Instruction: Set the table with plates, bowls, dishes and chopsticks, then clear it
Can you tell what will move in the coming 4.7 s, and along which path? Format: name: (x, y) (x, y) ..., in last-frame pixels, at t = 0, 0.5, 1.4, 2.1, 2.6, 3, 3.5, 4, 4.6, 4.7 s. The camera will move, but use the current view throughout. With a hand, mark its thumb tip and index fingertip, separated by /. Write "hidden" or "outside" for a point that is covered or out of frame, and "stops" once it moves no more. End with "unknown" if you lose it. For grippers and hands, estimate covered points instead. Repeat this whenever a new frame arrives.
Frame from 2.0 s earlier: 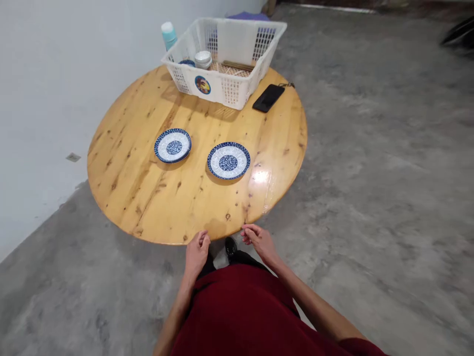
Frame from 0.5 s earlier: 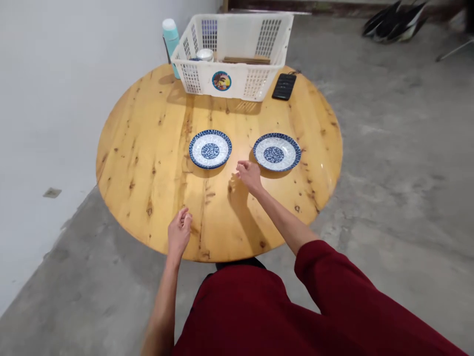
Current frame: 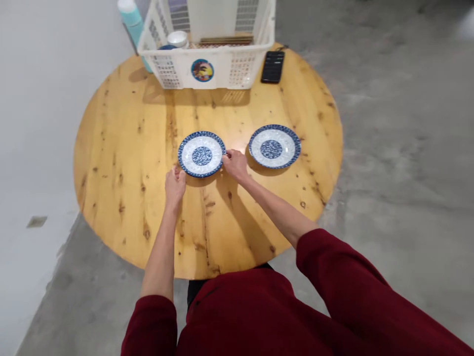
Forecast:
blue and white patterned plate: (201, 154) (201, 150) (201, 207) stops
right hand: (223, 156)/(221, 157) (226, 156)/(222, 154) (215, 226)/(220, 225) (213, 227)/(216, 226) (212, 227)/(213, 220) (212, 227)/(212, 220) (218, 224)/(216, 223) (219, 225)/(218, 230) (215, 225)/(215, 228) (215, 225)/(215, 228)

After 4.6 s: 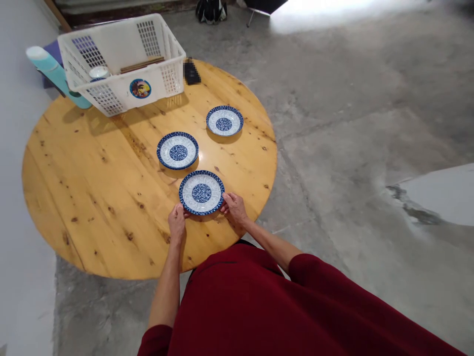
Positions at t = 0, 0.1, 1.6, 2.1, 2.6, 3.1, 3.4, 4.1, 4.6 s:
left hand: (182, 203)/(187, 210) (183, 203)/(187, 209) (169, 177)/(172, 182) (170, 198)/(172, 198) (172, 204)/(173, 203) (151, 234)/(154, 231) (119, 252)/(126, 247) (116, 219)/(123, 217) (124, 204)/(131, 205)
right hand: (223, 193)/(223, 200) (223, 194)/(223, 200) (229, 189)/(225, 197) (257, 185)/(253, 189) (262, 187)/(259, 191) (227, 225)/(227, 226) (189, 257)/(191, 256) (201, 171)/(200, 171) (202, 157)/(202, 159)

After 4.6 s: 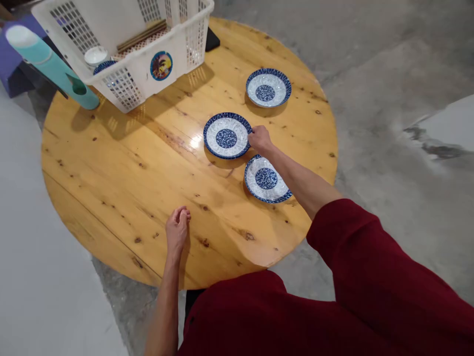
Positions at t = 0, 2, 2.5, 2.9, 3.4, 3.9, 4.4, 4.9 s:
blue and white patterned plate: (227, 135) (183, 210) (179, 214) (177, 217) stops
left hand: (185, 210)/(187, 209) (158, 216)/(158, 202) unknown
right hand: (247, 135)/(249, 138) (201, 226)/(204, 224) (195, 232)/(199, 228) (192, 236)/(198, 234) (192, 232)/(195, 228) (193, 230)/(194, 224) (201, 240)/(204, 234) (213, 250)/(216, 246)

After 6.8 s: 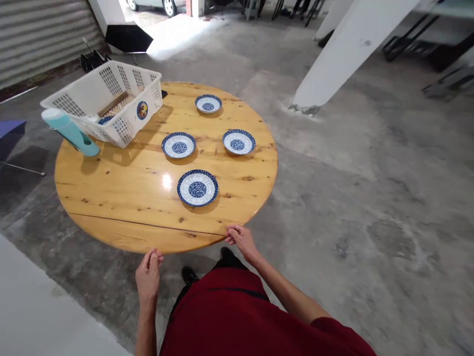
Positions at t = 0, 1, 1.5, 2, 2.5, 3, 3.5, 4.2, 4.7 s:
blue and white patterned plate: (179, 145) (179, 145) (179, 145) (173, 158) (128, 189) (125, 190) (124, 186) stops
left hand: (156, 253)/(158, 249) (167, 187)/(167, 189) (168, 155)/(168, 160) (164, 167)/(165, 169) (115, 201)/(117, 204) (108, 197)/(109, 204) (112, 200)/(113, 203) (110, 195)/(112, 198) (110, 194)/(110, 197)
right hand: (228, 229)/(226, 229) (226, 198)/(226, 200) (228, 202)/(230, 205) (230, 205)/(234, 207) (160, 193)/(166, 193) (142, 202)/(149, 199) (135, 198)/(140, 198) (198, 199)/(198, 206) (203, 202)/(203, 205)

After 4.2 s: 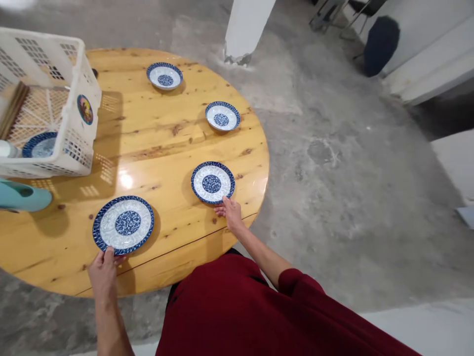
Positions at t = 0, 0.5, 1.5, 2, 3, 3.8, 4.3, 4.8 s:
blue and white patterned plate: (124, 224) (126, 223) (129, 222) (135, 225) (132, 230) (122, 221) stops
left hand: (115, 246)/(116, 248) (115, 246)/(115, 248) (115, 251)/(119, 254) (116, 253)/(124, 256) (122, 253)/(126, 256) (112, 259)/(115, 258) (115, 261)/(115, 261) (115, 264)/(115, 265)
right hand: (221, 195)/(223, 202) (225, 196)/(226, 198) (222, 229)/(221, 229) (232, 223)/(231, 224) (235, 221)/(235, 220) (230, 191)/(231, 196) stops

